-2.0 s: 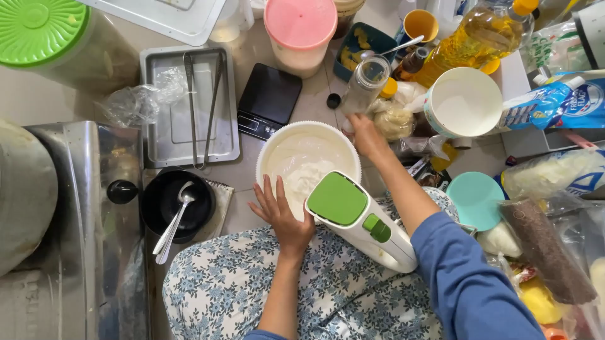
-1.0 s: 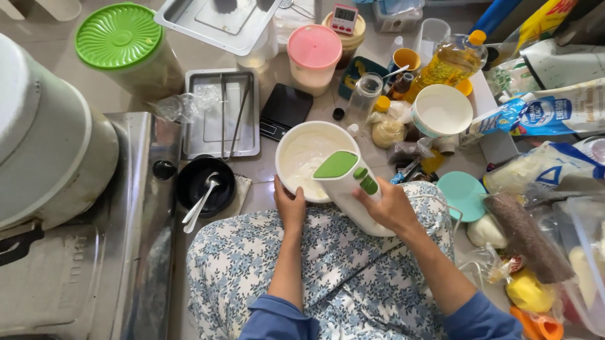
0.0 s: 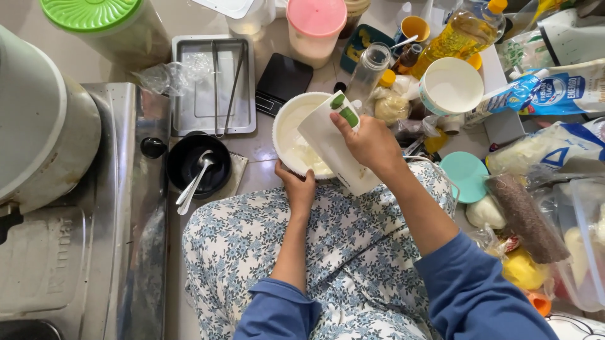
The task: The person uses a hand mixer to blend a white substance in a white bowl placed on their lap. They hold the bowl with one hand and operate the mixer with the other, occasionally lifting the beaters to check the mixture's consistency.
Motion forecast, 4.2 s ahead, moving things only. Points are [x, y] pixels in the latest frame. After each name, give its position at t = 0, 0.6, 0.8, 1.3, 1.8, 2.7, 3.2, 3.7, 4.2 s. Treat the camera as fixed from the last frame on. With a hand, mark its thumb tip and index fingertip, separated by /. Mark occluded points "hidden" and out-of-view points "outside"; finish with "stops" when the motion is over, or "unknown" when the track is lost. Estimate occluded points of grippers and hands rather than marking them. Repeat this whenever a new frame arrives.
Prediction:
white and green hand mixer: [338, 144] [335, 137] [334, 134] [333, 135] [329, 128] [381, 157] [402, 175] [401, 173] [394, 170]
left hand: [308, 172]/[278, 160] [303, 165]/[271, 159] [297, 163]/[273, 155] [305, 169]/[279, 156] [299, 170]/[273, 151] [306, 166]/[273, 148] [309, 165]/[276, 149] [304, 170]/[280, 150] [310, 170]/[286, 162]
right hand: [333, 112]/[354, 139] [330, 102]/[351, 132] [327, 100]/[350, 131] [326, 98]/[349, 127] [321, 92]/[344, 122] [391, 150]/[403, 166] [411, 189]/[418, 191] [409, 183]/[416, 186] [402, 175]/[410, 181]

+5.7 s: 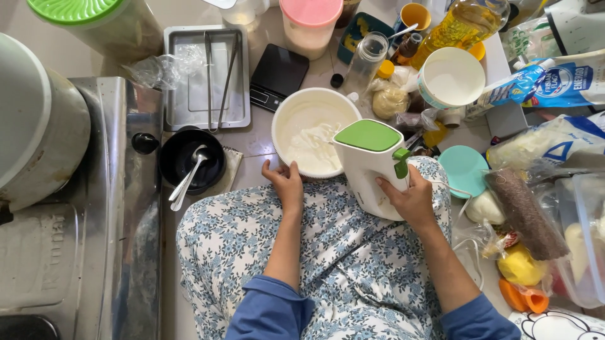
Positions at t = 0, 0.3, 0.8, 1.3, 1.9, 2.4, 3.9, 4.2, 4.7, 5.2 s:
white and green hand mixer: [372, 168] [370, 169] [367, 166] [350, 136] [352, 138] [381, 171] [374, 158] [354, 147] [338, 121] [330, 114]
left hand: [294, 165]/[268, 162] [295, 166]/[265, 161] [297, 170]/[266, 149] [296, 170]/[263, 148] [297, 169]/[264, 146] [301, 168]/[268, 146] [303, 167]/[268, 147] [304, 168]/[270, 146] [304, 169]/[269, 146] [302, 166]/[267, 142]
right hand: [372, 178]/[389, 172] [370, 177]/[386, 175] [367, 174]/[386, 168] [345, 136]/[363, 127] [353, 141]/[364, 127] [391, 180]/[395, 166] [375, 147]/[391, 153] [347, 138]/[372, 145] [337, 88]/[357, 115] [344, 75]/[344, 109]

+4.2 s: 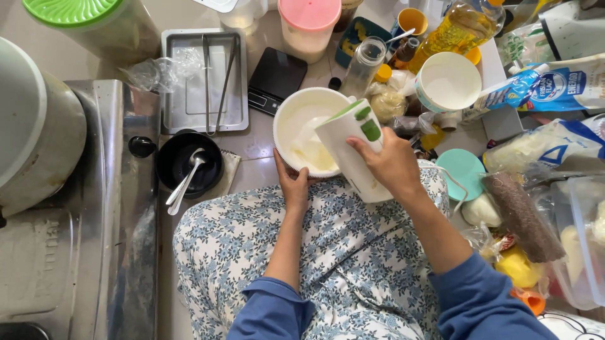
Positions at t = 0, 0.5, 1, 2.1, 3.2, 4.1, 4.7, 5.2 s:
white and green hand mixer: [355, 150] [340, 124] [332, 117] [355, 144] [373, 155] [354, 152] [356, 162] [370, 134]
white mixing bowl: [318, 132] [317, 132] [315, 133] [310, 133] [331, 134] stops
left hand: [305, 171]/[270, 149] [304, 171]/[270, 148] [303, 168]/[268, 145] [294, 172]/[266, 154] [313, 168]/[284, 156] [295, 163]/[271, 160] [309, 174]/[276, 157] [312, 175]/[279, 149]
right hand: [349, 140]/[373, 148] [340, 91]/[359, 118] [346, 78]/[345, 112] [376, 119]/[372, 141] [376, 148]/[386, 111] [350, 147]/[368, 104] [351, 163]/[363, 116] [365, 129]/[388, 87]

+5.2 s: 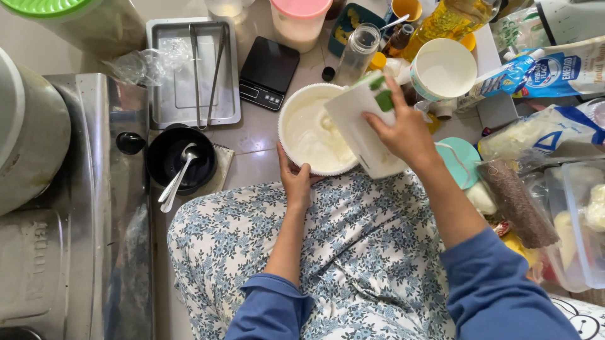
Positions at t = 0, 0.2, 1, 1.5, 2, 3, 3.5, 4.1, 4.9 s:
white and green hand mixer: [367, 125] [332, 116] [366, 132] [345, 155] [364, 126] [342, 118] [368, 152] [361, 148] [340, 109]
left hand: [307, 168]/[273, 142] [302, 167]/[272, 142] [304, 170]/[270, 145] [301, 168]/[270, 145] [304, 169]/[270, 144] [300, 168]/[268, 143] [299, 168]/[268, 144] [268, 154]/[240, 149] [308, 167]/[281, 154]
right hand: [361, 119]/[384, 75] [321, 117]/[334, 68] [358, 125]/[381, 81] [336, 158]/[344, 109] [359, 121]/[378, 77] [342, 116]/[352, 74] [362, 155]/[362, 114] [376, 112]/[379, 152] [337, 101]/[349, 56]

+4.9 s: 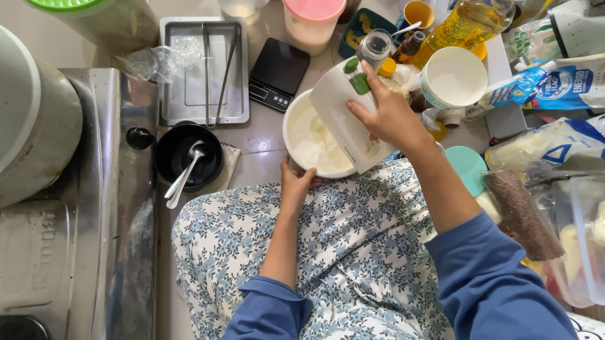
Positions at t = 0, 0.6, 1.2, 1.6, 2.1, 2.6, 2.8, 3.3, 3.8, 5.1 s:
white and green hand mixer: [351, 113] [339, 106] [329, 98] [319, 101] [347, 160] [342, 112] [315, 121] [372, 130] [309, 103] [366, 159]
white mixing bowl: [327, 132] [312, 124] [310, 124] [309, 124] [311, 125] [316, 126] [314, 128] [317, 128] stops
left hand: [315, 170]/[288, 155] [306, 163]/[269, 147] [305, 163]/[270, 146] [305, 164]/[269, 146] [298, 163]/[262, 151] [304, 165]/[268, 146] stops
right hand: [349, 105]/[362, 61] [336, 94]/[345, 51] [326, 89]/[338, 44] [315, 93]/[326, 46] [346, 168]/[349, 118] [337, 109]/[353, 63] [311, 123]/[317, 70] [375, 120]/[392, 79] [303, 100]/[313, 50] [362, 157]/[375, 113]

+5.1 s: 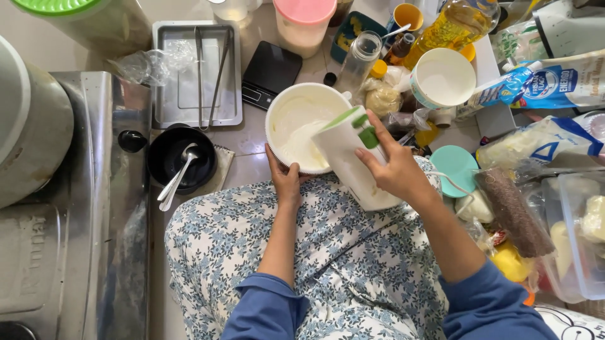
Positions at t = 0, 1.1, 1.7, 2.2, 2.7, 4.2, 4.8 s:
white and green hand mixer: [356, 158] [353, 134] [329, 154] [354, 123] [315, 136] [317, 109] [334, 118]
left hand: [296, 168]/[263, 145] [296, 167]/[263, 143] [293, 167]/[261, 144] [296, 168]/[264, 142] [288, 165]/[262, 141] [292, 173]/[268, 155] [299, 177]/[270, 162]
right hand: [353, 155]/[364, 112] [353, 124]/[366, 86] [325, 154]/[327, 109] [349, 115]/[360, 75] [309, 135]/[309, 92] [308, 94]/[318, 55] [323, 107]/[334, 67]

